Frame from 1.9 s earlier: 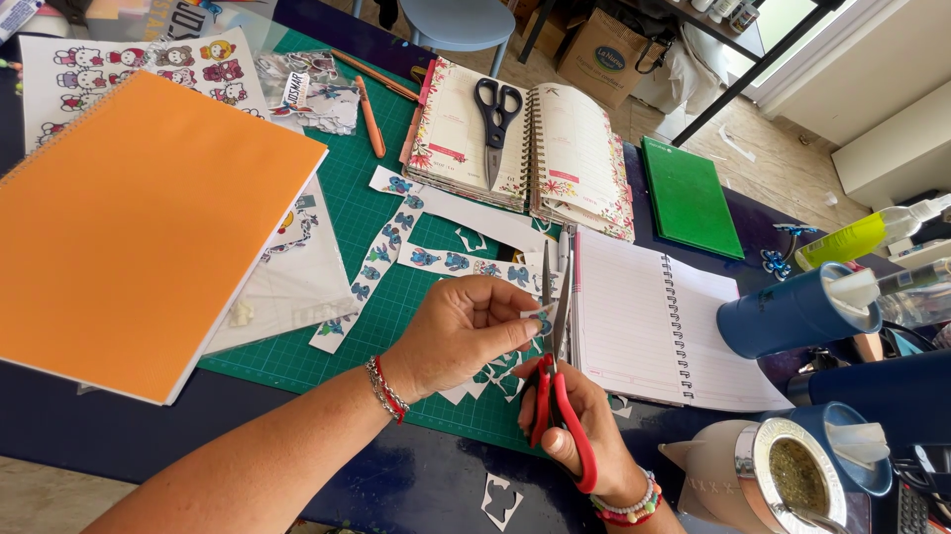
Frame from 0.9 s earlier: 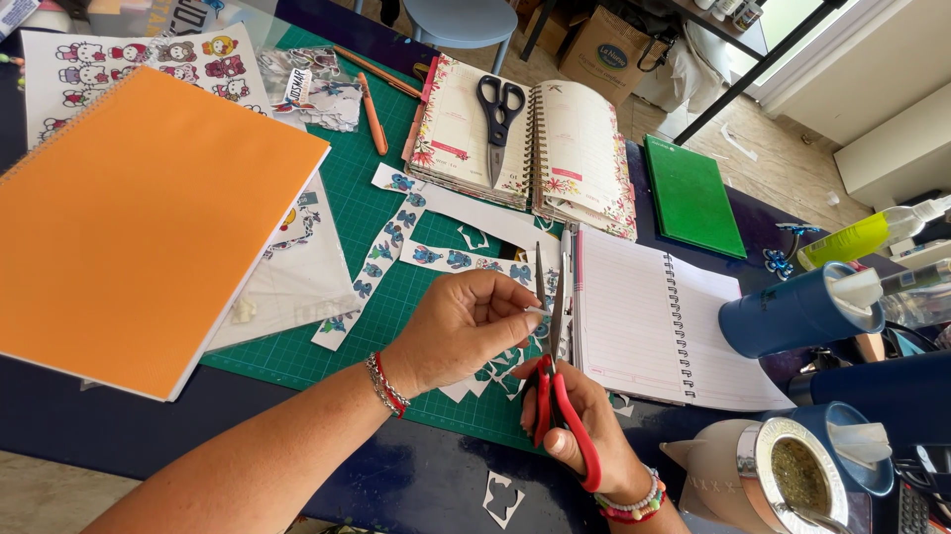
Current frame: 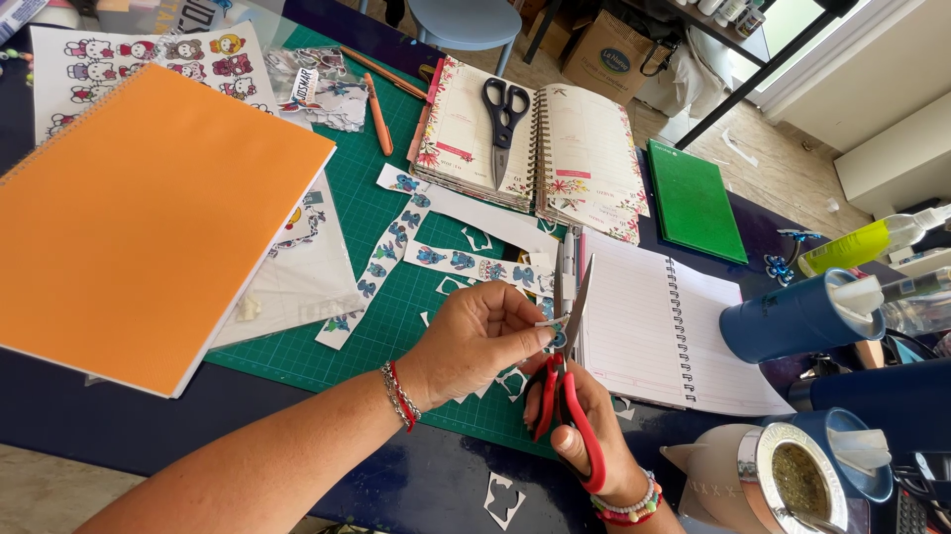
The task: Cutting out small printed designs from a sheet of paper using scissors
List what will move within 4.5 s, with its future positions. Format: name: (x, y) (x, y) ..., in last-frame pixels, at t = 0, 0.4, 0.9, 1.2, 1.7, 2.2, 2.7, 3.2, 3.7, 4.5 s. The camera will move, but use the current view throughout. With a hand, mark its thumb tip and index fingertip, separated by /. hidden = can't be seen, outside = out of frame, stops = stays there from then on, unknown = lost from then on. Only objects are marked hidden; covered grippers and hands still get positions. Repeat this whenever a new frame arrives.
small blue cartoon cutout: (554, 332) (558, 335) (564, 343) (564, 341) (559, 336) (554, 328) (554, 339) (550, 335) (545, 318) (546, 312)
left hand: (549, 337)/(540, 327) (549, 337)/(540, 329) (554, 344)/(545, 340) (556, 346)/(545, 340) (551, 336)/(542, 330) (545, 328)/(541, 321) (553, 343)/(544, 336) (550, 336)/(547, 330) (541, 319)/(540, 306) (541, 319)/(544, 303)

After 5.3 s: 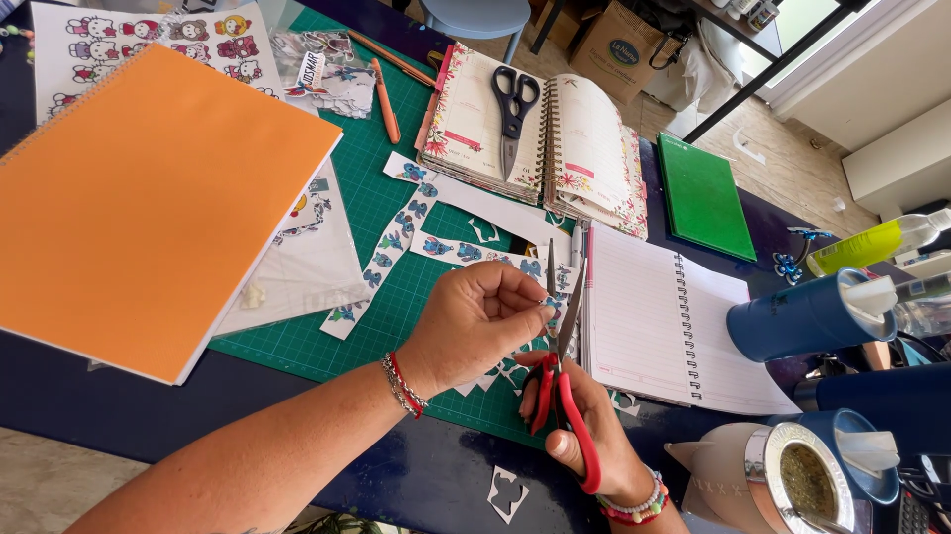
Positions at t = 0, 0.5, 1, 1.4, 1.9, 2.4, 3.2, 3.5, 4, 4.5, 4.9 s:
red-handled scissors: (556, 360) (556, 360) (560, 358) (564, 357) (565, 355) (569, 355) (565, 358) (567, 358) (571, 357) (568, 357) (573, 347)
small blue cartoon cutout: (551, 307) (554, 308) (554, 309) (561, 315) (563, 315) (564, 321) (560, 324) (561, 323) (564, 324) (557, 317) (543, 296)
left hand: (550, 315)/(543, 305) (550, 315)/(545, 305) (552, 319)/(545, 306) (556, 322)/(548, 308) (556, 320)/(550, 308) (557, 327)/(553, 314) (554, 332)/(556, 321) (554, 330)/(555, 318) (560, 330)/(555, 318) (555, 321)/(556, 312) (539, 305)/(541, 287)
right hand: (556, 440)/(517, 358) (553, 434)/(519, 361) (556, 437)/(519, 361) (560, 430)/(524, 364) (554, 425)/(525, 364) (563, 427)/(528, 361) (565, 433)/(525, 362) (565, 432)/(526, 364) (565, 424)/(530, 364) (561, 425)/(530, 368) (563, 406)/(536, 354)

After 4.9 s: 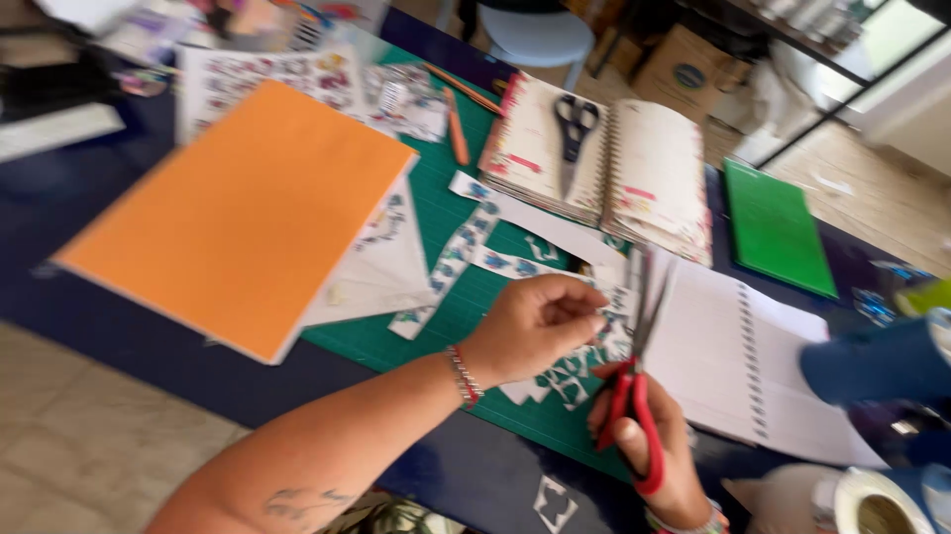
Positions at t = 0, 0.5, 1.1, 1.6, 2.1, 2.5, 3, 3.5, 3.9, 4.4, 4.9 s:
red-handled scissors: (635, 368) (639, 357) (673, 362) (699, 355) (632, 389) (610, 404) (605, 406) (601, 407) (598, 407) (637, 374) (615, 380)
short paper strip with blue cartoons: (572, 365) (572, 365) (572, 365) (597, 351) (602, 240) (620, 302) (620, 322) (615, 321) (608, 325) (569, 355) (569, 355)
small white paper piece with blue cartoon: hidden hidden hidden hidden hidden hidden hidden hidden hidden (518, 334) (587, 326)
left hand: (602, 325)/(605, 308) (388, 195)/(420, 219) (386, 216)/(404, 225) (562, 365)/(538, 337) (546, 250)/(568, 230) (563, 341)/(595, 304) (563, 368)/(596, 328) (559, 373)/(592, 326) (555, 373)/(589, 327) (521, 352)/(549, 319) (588, 330)/(599, 301)
right hand: (622, 424)/(596, 373) (618, 403)/(597, 364) (649, 399)/(628, 363) (672, 385)/(653, 352) (636, 431)/(592, 409) (632, 464)/(577, 424) (628, 467)/(575, 431) (618, 472)/(576, 437) (604, 473)/(578, 435) (641, 434)/(599, 386) (616, 451)/(570, 370)

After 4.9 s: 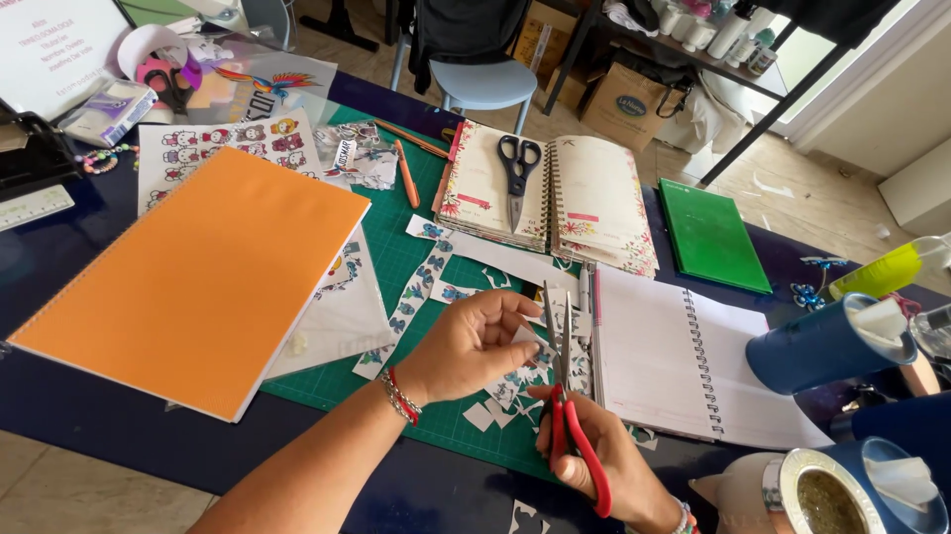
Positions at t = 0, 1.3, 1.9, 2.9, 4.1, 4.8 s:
small white paper piece with blue cartoon: (532, 346) (541, 352) (544, 352) (543, 344) (546, 332) (545, 346)
left hand: (534, 349)/(540, 321) (541, 352)/(535, 326) (545, 352)/(537, 327) (552, 365)/(546, 326) (540, 342)/(533, 315) (547, 354)/(535, 315)
right hand: (563, 460)/(524, 390) (557, 454)/(525, 401) (562, 451)/(530, 402) (556, 454)/(531, 405) stops

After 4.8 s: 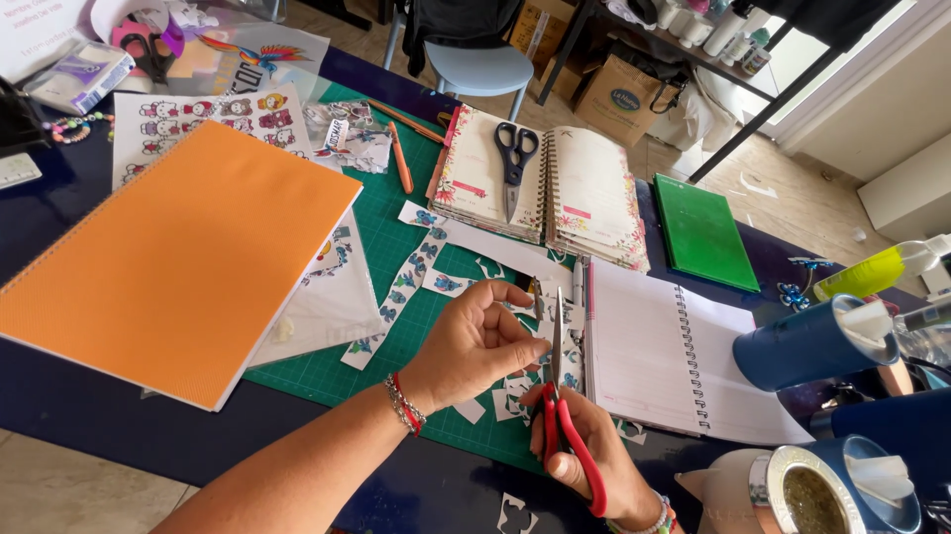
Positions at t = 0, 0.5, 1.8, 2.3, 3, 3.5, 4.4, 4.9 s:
left hand: (544, 349)/(532, 309) (543, 352)/(540, 328) (543, 345)/(538, 327) (537, 337)/(539, 320) (546, 351)/(551, 316) (545, 356)/(556, 322) (538, 343)/(536, 318) (540, 347)/(539, 334)

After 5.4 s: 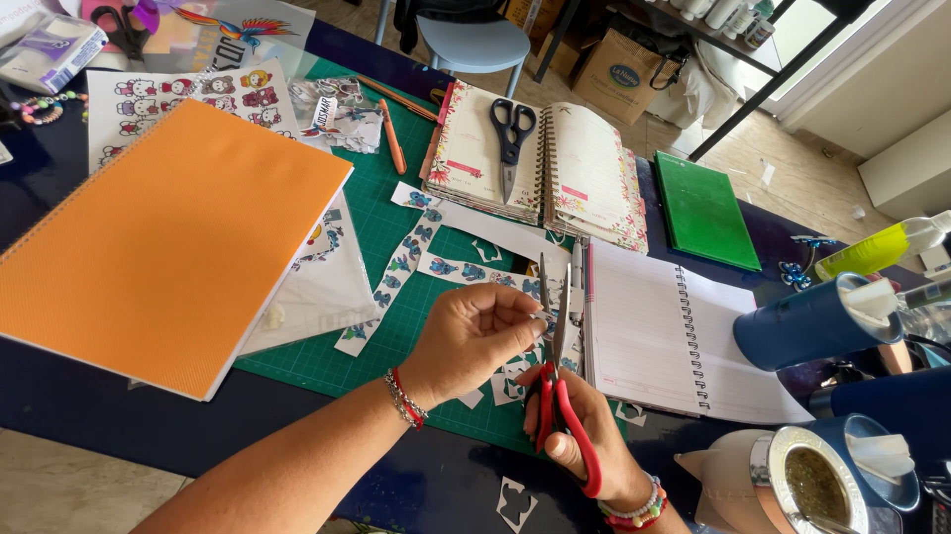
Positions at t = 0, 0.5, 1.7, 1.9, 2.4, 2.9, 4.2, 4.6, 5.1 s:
small white paper piece with blue cartoon: (542, 320) (542, 319) (546, 328) (547, 332) (548, 331) (550, 335) (564, 339) (561, 336) (548, 323)
left hand: (541, 329)/(540, 315) (543, 328)/(532, 315) (545, 340)/(549, 328) (546, 343)/(550, 331) (543, 339)/(550, 326) (544, 334)/(542, 335) (557, 350)/(554, 351) (551, 340)/(546, 341) (538, 316)/(539, 321)

